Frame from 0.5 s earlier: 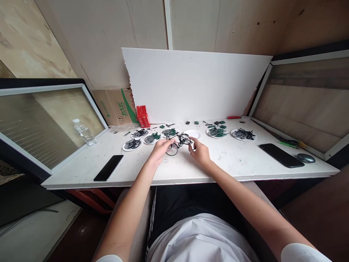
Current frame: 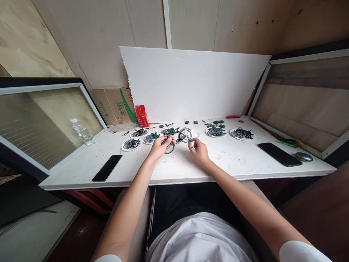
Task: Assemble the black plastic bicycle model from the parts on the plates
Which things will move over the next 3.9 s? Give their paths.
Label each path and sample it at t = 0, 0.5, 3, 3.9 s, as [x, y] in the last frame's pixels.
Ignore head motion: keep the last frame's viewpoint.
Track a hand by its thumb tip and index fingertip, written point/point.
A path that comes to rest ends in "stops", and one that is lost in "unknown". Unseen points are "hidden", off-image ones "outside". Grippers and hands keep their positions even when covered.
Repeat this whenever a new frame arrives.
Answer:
assembled black model bicycle: [178, 140] [178, 140] [70, 159] [70, 159]
small silver screwdriver: [194, 145] [193, 145] [187, 152] [186, 158]
left hand: [174, 137]/[174, 140] [174, 137]/[172, 140] [61, 160]/[42, 161] [124, 149]/[119, 147]
right hand: [189, 143]/[190, 143] [189, 144]/[189, 146] [186, 153]/[185, 153] [186, 157]/[184, 156]

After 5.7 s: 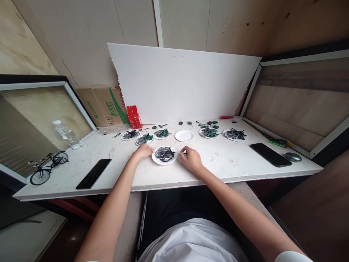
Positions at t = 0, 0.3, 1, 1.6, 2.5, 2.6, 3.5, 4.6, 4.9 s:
white paper plate: hidden [170, 155] [165, 154] [146, 153] [183, 134] stops

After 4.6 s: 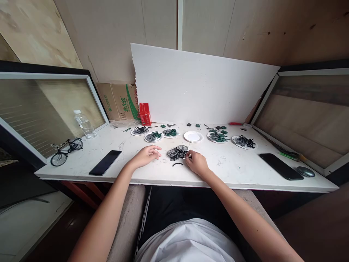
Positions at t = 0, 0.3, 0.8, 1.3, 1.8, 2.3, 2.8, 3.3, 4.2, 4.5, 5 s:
small silver screwdriver: [187, 157] [187, 157] [187, 154] [186, 155] [187, 156] [190, 151] [193, 147] [193, 148] [190, 153] stops
left hand: [161, 155]/[161, 151] [167, 154]/[166, 149] [172, 160]/[171, 152] [172, 159]/[173, 151] [175, 158]/[177, 150] [175, 157]/[176, 148] [175, 156]/[177, 149] [175, 157]/[178, 148] [174, 153]/[173, 148] [174, 152]/[172, 148] [173, 145]/[173, 140]
right hand: [188, 158]/[187, 157] [187, 158]/[187, 157] [185, 154]/[186, 156] [183, 156]/[184, 154] [183, 156]/[184, 157] [186, 150]/[186, 154] [191, 147]/[193, 152] [193, 149]/[192, 148] [189, 155]/[186, 153] stops

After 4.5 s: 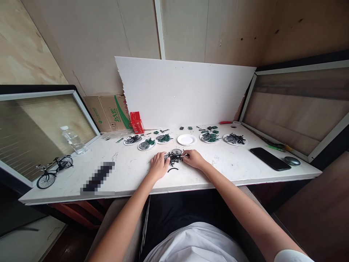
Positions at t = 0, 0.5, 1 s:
left hand: [168, 158]/[167, 154] [166, 151]/[166, 146] [166, 157]/[165, 152]

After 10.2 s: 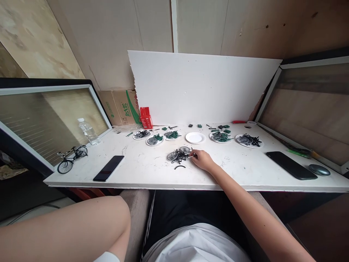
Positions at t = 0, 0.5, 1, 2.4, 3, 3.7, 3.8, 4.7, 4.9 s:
black spoked model wheel: [172, 156] [172, 156] [172, 156] [172, 154] [172, 154] [172, 153] [172, 151] [174, 142] [176, 141]
right hand: [193, 158]/[189, 157] [193, 158]/[189, 156] [192, 155]/[190, 154] [194, 155]/[194, 154] [194, 156]/[193, 154] [194, 153]/[194, 152] [195, 151]/[194, 152] [190, 144]/[192, 148] [188, 144]/[190, 147]

